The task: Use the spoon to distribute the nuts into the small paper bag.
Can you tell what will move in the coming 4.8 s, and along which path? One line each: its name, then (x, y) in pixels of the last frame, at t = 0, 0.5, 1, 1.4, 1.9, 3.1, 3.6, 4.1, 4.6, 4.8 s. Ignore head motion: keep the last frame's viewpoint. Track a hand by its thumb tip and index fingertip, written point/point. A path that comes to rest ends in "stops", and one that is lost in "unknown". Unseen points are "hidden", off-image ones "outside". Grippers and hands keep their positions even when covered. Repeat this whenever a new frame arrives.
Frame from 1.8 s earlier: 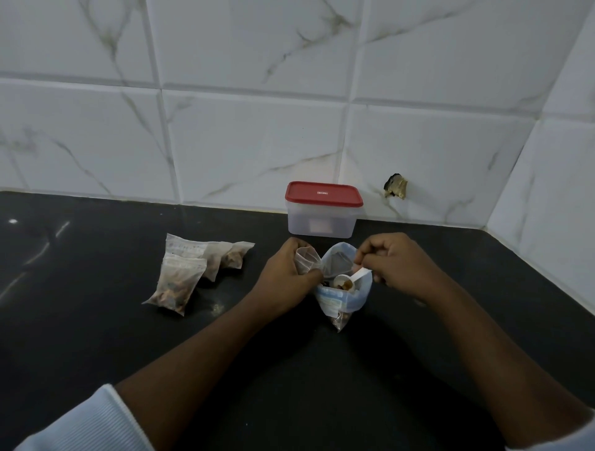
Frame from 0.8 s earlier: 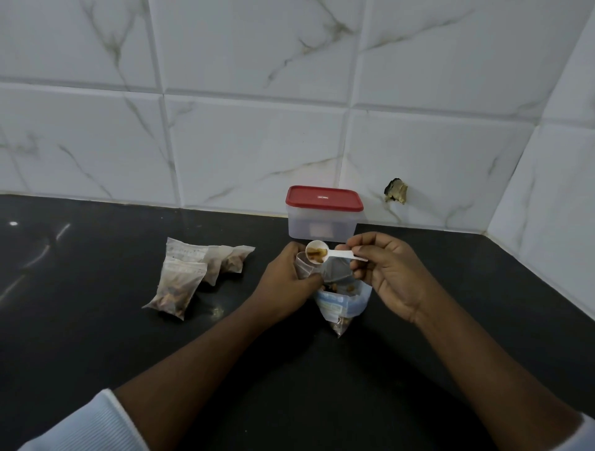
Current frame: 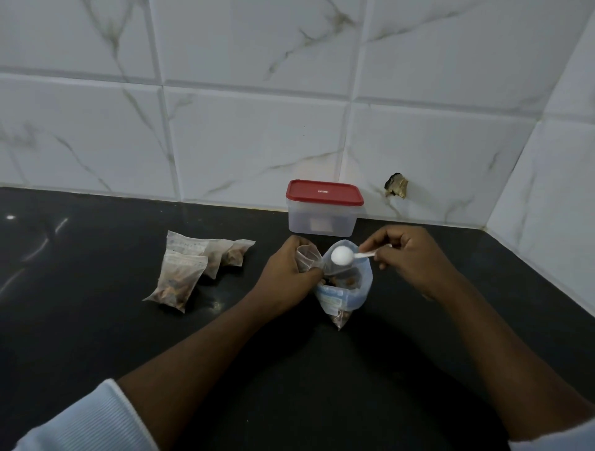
white plastic measuring spoon: (351, 256) (341, 265) (341, 273) (361, 272) (349, 273) (347, 245) (314, 260) (316, 262) (360, 274) (360, 276)
left hand: (320, 269)/(315, 249) (319, 267)/(315, 248) (315, 267)/(314, 248) (317, 266)/(313, 247) (318, 267)/(314, 247) (321, 266)/(316, 247) (322, 268)/(314, 248) (323, 268)/(315, 250) (331, 258)/(315, 241) (317, 236)/(315, 245)
right hand: (378, 253)/(364, 250) (364, 266)/(347, 265) (359, 270)/(346, 275) (369, 258)/(359, 264) (364, 261)/(353, 265) (370, 244)/(364, 239) (343, 269)/(326, 262) (346, 265)/(330, 262) (379, 257)/(372, 261) (376, 264)/(376, 259)

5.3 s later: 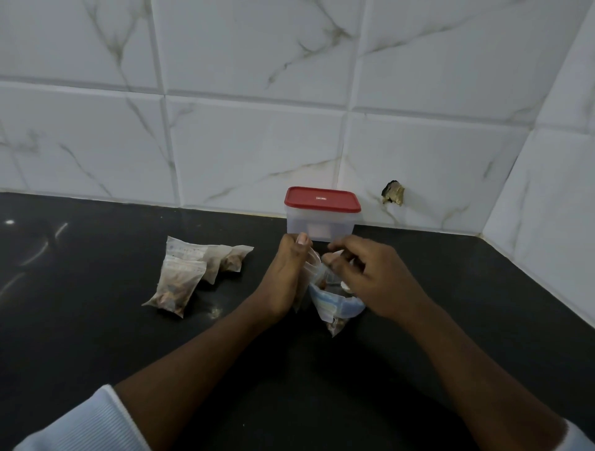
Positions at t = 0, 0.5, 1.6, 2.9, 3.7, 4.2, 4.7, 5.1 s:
small translucent pouch: (309, 275) (293, 287) (311, 260) (317, 259) (319, 262) stops
left hand: (305, 232)/(316, 250) (245, 212)/(283, 238) (280, 209)/(313, 246) (319, 247)/(324, 246) (318, 249)/(325, 249) (319, 252)/(324, 250) (317, 247)/(321, 245) (311, 241)/(317, 247)
right hand: (327, 257)/(326, 253) (312, 274)/(303, 269) (331, 257)/(320, 248) (341, 247)/(339, 256) (337, 248)/(336, 256) (336, 250)/(335, 256) (344, 250)/(342, 259) (343, 249)/(342, 257)

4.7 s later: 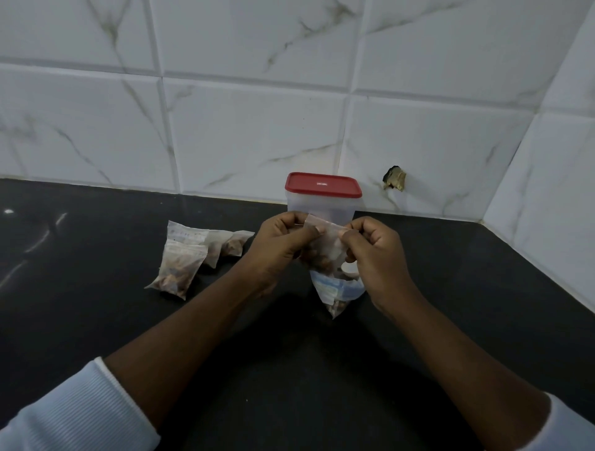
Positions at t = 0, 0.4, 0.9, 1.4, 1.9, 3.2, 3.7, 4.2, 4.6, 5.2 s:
small translucent pouch: (324, 245) (324, 246) (324, 250) (322, 251) (322, 250) (319, 252) (316, 246) (233, 259) (172, 273) (155, 278)
left hand: (318, 230)/(322, 228) (312, 224)/(318, 230) (317, 228)/(324, 234) (321, 234)/(326, 234) (305, 228)/(314, 232) (309, 232)/(306, 238) (298, 228)/(299, 232) (216, 236)/(217, 241) (145, 254)/(146, 256) (350, 250)/(331, 215)
right hand: (345, 233)/(343, 242) (344, 232)/(342, 240) (338, 233)/(335, 240) (336, 234)/(333, 239) (340, 235)/(337, 240) (338, 236)/(336, 243) (337, 234)/(340, 247) (334, 241)/(324, 234) (342, 239)/(332, 231) (375, 267)/(383, 274)

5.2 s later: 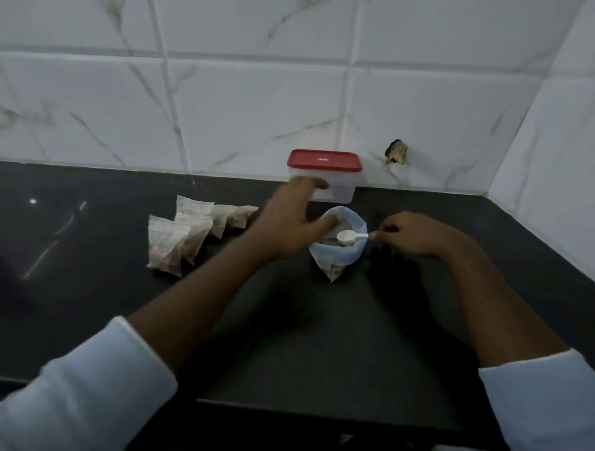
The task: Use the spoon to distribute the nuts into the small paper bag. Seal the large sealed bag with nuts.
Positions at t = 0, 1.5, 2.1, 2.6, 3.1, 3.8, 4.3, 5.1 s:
white plastic measuring spoon: (354, 236) (384, 192) (378, 194) (377, 195) (373, 193) stops
large blue-rimmed zip bag of nuts: (337, 247) (332, 223) (335, 221) (333, 220) (330, 223) (329, 226) (327, 224) (342, 223)
left hand: (342, 216)/(326, 185) (321, 237)/(307, 189) (315, 236)/(311, 192) (316, 238)/(309, 191) (293, 216)/(297, 221) (299, 235)/(298, 219) (287, 217)/(282, 215) (308, 212)/(314, 213)
right hand: (370, 236)/(379, 242) (399, 202)/(393, 198) (383, 205)/(385, 206) (388, 204)/(386, 207) (369, 205)/(359, 216) (368, 226)/(363, 216) (378, 214)/(375, 212) (383, 212)/(382, 213)

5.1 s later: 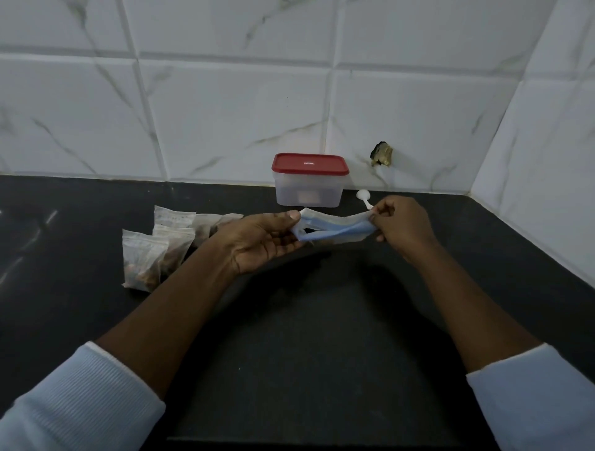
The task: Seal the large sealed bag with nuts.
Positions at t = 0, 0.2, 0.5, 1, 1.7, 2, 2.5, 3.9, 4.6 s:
large blue-rimmed zip bag of nuts: (333, 229) (333, 229) (326, 226) (318, 222) (320, 223) (318, 227) (320, 228) (325, 245) (327, 244)
left hand: (297, 219)/(303, 219) (302, 233)/(299, 224) (287, 229)/(281, 226) (278, 223)/(277, 220) (283, 213)/(284, 212) (277, 212)/(272, 210) (279, 218)/(278, 214) (295, 237)/(296, 240) (293, 239)/(291, 236)
right hand: (373, 216)/(372, 217) (380, 208)/(375, 208) (373, 206)/(365, 200) (364, 213)/(361, 205) (352, 219)/(351, 194) (351, 220)/(357, 196) (363, 211)/(359, 194) (369, 236)/(356, 234) (374, 235)/(360, 227)

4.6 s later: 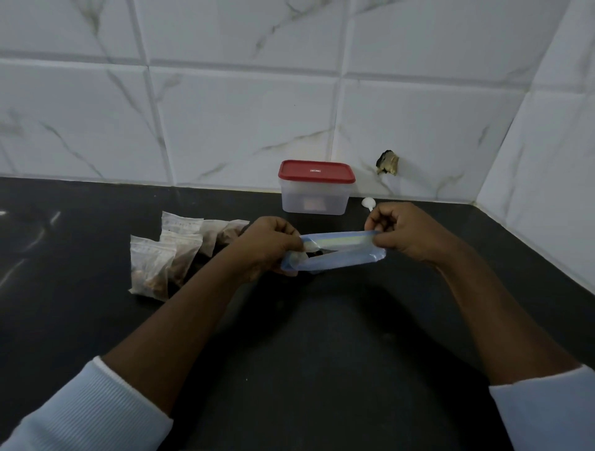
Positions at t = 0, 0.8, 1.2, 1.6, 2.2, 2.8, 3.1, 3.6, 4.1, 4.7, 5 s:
large blue-rimmed zip bag of nuts: (334, 253) (326, 238) (323, 238) (328, 232) (331, 229) (334, 227) (335, 229) (341, 238) (340, 247) (337, 237) (328, 233)
left hand: (301, 247)/(299, 244) (289, 215)/(285, 220) (286, 212)/(283, 222) (290, 227)/(285, 222) (294, 219)/(297, 223) (305, 229)/(301, 222) (310, 233)/(298, 221) (308, 227)/(309, 230) (311, 238)/(314, 230) (294, 224)/(296, 218) (285, 219)/(287, 215)
right hand: (382, 245)/(368, 237) (367, 231)/(362, 229) (368, 248)/(365, 241) (378, 221)/(378, 217) (364, 217)/(369, 206) (369, 221)/(370, 200) (378, 227)/(372, 206) (373, 204)/(370, 225) (375, 229)/(366, 234) (378, 222)/(375, 208) (371, 210)/(366, 207)

